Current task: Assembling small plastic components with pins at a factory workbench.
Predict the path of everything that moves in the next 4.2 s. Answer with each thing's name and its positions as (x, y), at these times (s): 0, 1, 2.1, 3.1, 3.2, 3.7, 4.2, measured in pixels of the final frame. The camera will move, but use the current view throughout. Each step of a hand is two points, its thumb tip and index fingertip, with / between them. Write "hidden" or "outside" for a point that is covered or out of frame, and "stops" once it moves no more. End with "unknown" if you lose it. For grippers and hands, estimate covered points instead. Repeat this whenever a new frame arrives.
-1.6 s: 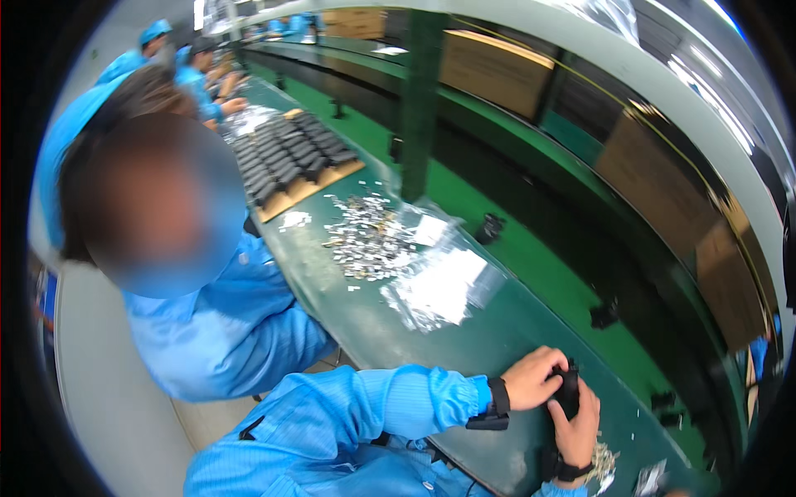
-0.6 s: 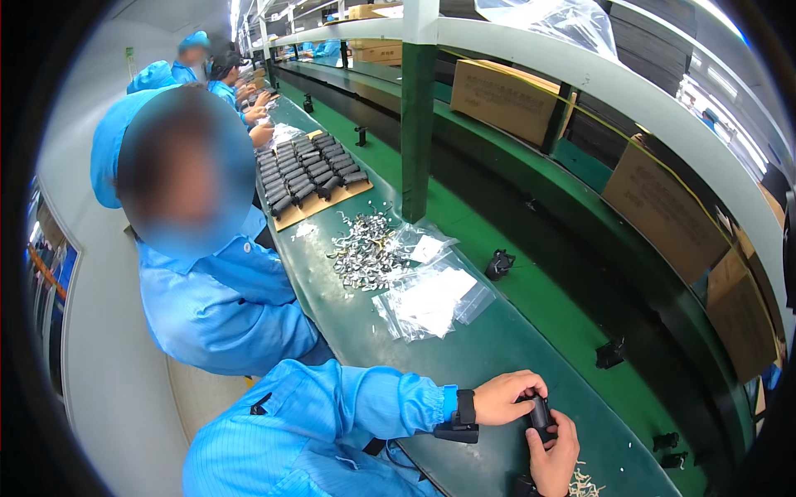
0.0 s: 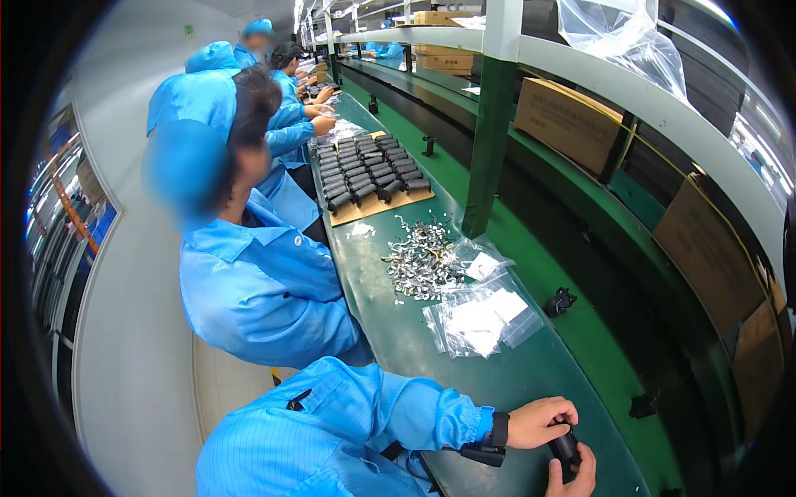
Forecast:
black plastic housing with wire: (565, 447) (564, 457) (615, 462) (621, 420) (643, 389) (681, 406) (681, 406)
black plastic housing with wire: (560, 302) (560, 302) (560, 302) (560, 302) (560, 302) (600, 372) (546, 438)
left hand: (564, 428)/(571, 421) (558, 435)/(564, 430) (540, 429)/(551, 421) (548, 432)/(558, 426) (547, 432)/(557, 425) (554, 437)/(566, 426) (562, 427)/(572, 417)
right hand: (559, 461)/(583, 445) (550, 468)/(576, 448) (543, 462)/(581, 446) (589, 435)/(608, 426) (619, 399)/(636, 394) (607, 371)/(622, 367) (563, 430)/(570, 425)

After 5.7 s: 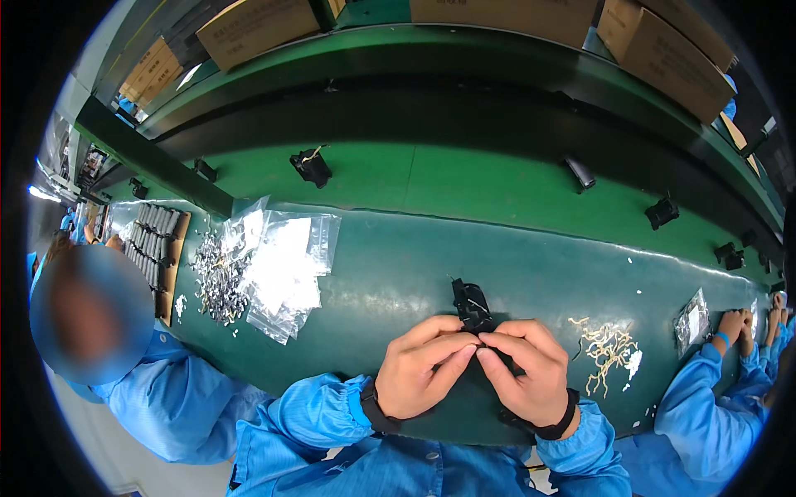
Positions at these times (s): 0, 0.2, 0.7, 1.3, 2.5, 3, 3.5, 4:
black plastic housing with wire: (473, 308) (478, 316) (474, 317) (471, 327) (474, 337) stops
left hand: (467, 347)/(475, 339) (463, 347)/(470, 341) (466, 344)/(474, 340) (444, 321)/(449, 317) (473, 359)/(483, 331) (466, 349)/(479, 325) (464, 355)/(477, 330) (468, 358)/(478, 331)
right hand: (484, 354)/(488, 340) (496, 347)/(492, 337) (486, 348)/(492, 338) (527, 333)/(526, 337) (499, 361)/(502, 345) (493, 362)/(496, 349) (494, 367)/(494, 355) (494, 368)/(497, 356)

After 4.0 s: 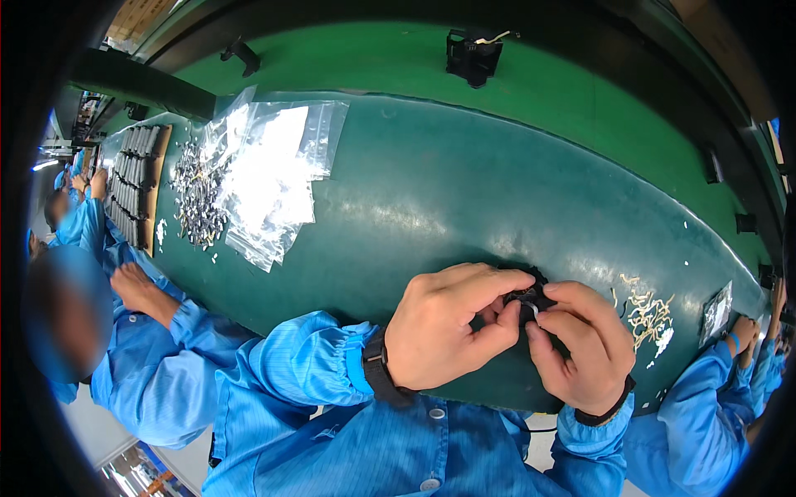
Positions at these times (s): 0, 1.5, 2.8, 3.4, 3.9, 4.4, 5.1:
black plastic housing with wire: (527, 296) (532, 273) (545, 299) (532, 301) (541, 297) (537, 305) (538, 298)
left hand: (505, 308)/(526, 276) (513, 301)/(524, 257) (518, 328)/(536, 283) (519, 337)/(534, 288) (516, 335)/(531, 285) (520, 342)/(535, 295) (523, 353)/(536, 296)
right hand: (535, 326)/(546, 314) (549, 349)/(567, 347) (499, 392)/(527, 382) (503, 364)/(525, 364) (506, 375)/(526, 375) (507, 373)/(525, 374) (598, 317)/(610, 305)

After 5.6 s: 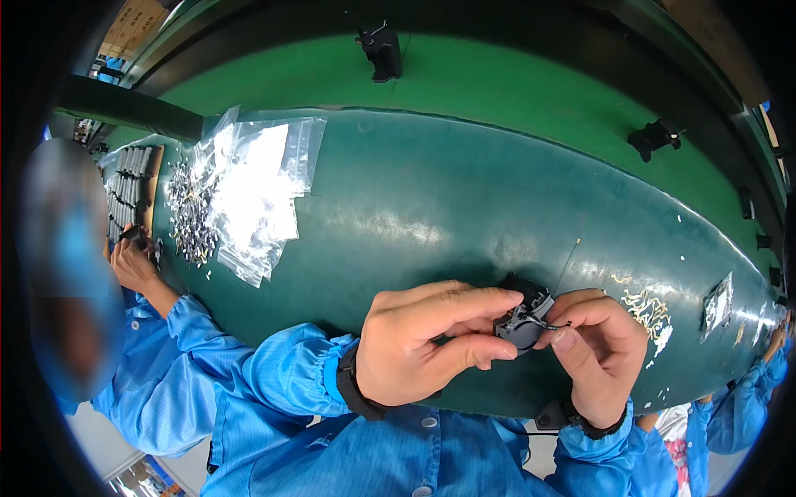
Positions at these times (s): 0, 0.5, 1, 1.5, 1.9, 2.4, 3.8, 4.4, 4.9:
black plastic housing with wire: (524, 314) (524, 312) (523, 318) (523, 317) (516, 313) (512, 317) (521, 306) (522, 321) (517, 292)
left hand: (506, 354)/(516, 296) (506, 353)/(515, 294) (506, 358)/(513, 298) (505, 359)/(512, 299) (509, 359)/(513, 301) (510, 362)/(515, 306) (498, 344)/(502, 292) (495, 346)/(503, 293) (497, 307)/(506, 260)
right hand: (553, 339)/(559, 321) (557, 331)/(558, 322) (556, 322)/(552, 319) (552, 324)/(548, 318) (490, 406)/(513, 398) (488, 393)/(512, 390) (529, 387)/(546, 385) (535, 341)/(552, 315) (510, 328)/(562, 249)

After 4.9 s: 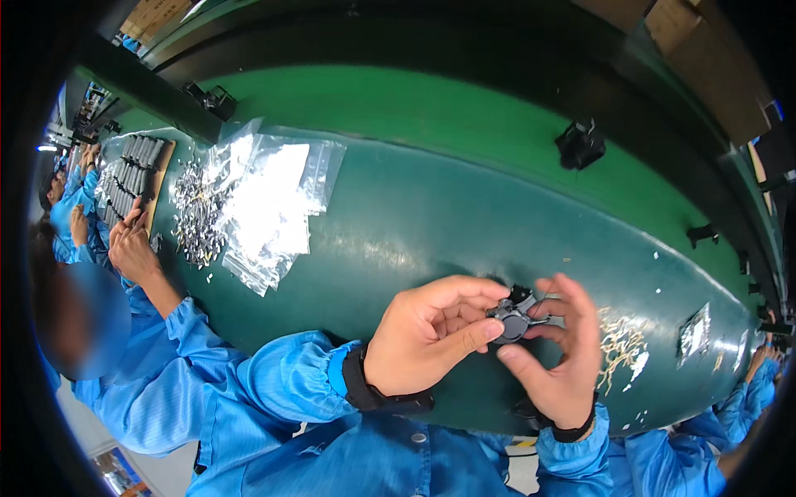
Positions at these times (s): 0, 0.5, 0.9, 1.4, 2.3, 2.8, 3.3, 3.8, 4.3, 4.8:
black plastic housing with wire: (512, 316) (500, 292) (487, 259) (491, 270) (514, 286) (533, 288) (523, 283) (524, 280) (653, 258) (692, 218)
left hand: (496, 327)/(505, 287) (473, 263)/(485, 243) (447, 221)/(462, 206) (436, 208)/(446, 201) (449, 237)/(456, 229) (457, 248)/(463, 236) (474, 249)/(479, 231) (485, 240)/(489, 219) (477, 241)/(481, 219) (473, 242)/(476, 226)
right hand: (504, 348)/(553, 281) (479, 306)/(521, 249) (481, 281)/(538, 224) (476, 292)/(503, 247) (482, 292)/(508, 250) (490, 294)/(516, 254) (512, 292)/(542, 249) (512, 288)/(548, 242) (643, 265)/(664, 245) (691, 226)/(700, 222)

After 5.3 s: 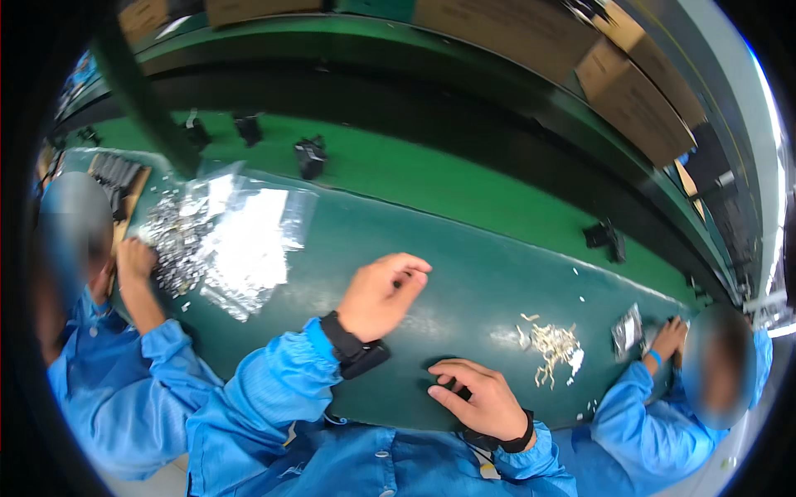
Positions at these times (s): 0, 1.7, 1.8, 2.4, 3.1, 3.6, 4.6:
black plastic housing with wire: (197, 130) (197, 130) (197, 130) (197, 130) (212, 141) (490, 310) (451, 321)
left hand: (421, 277)/(423, 268) (446, 256)/(441, 262) (447, 255)/(444, 261) (451, 270)/(446, 242) (466, 266)/(461, 262) (441, 244)/(435, 257) (431, 309)/(431, 301)
right hand: (438, 393)/(439, 370) (432, 265)/(425, 223) (412, 257)/(405, 216) (241, 135)/(250, 107) (266, 121)/(265, 99) (497, 300)/(503, 279) (452, 327)/(454, 308)

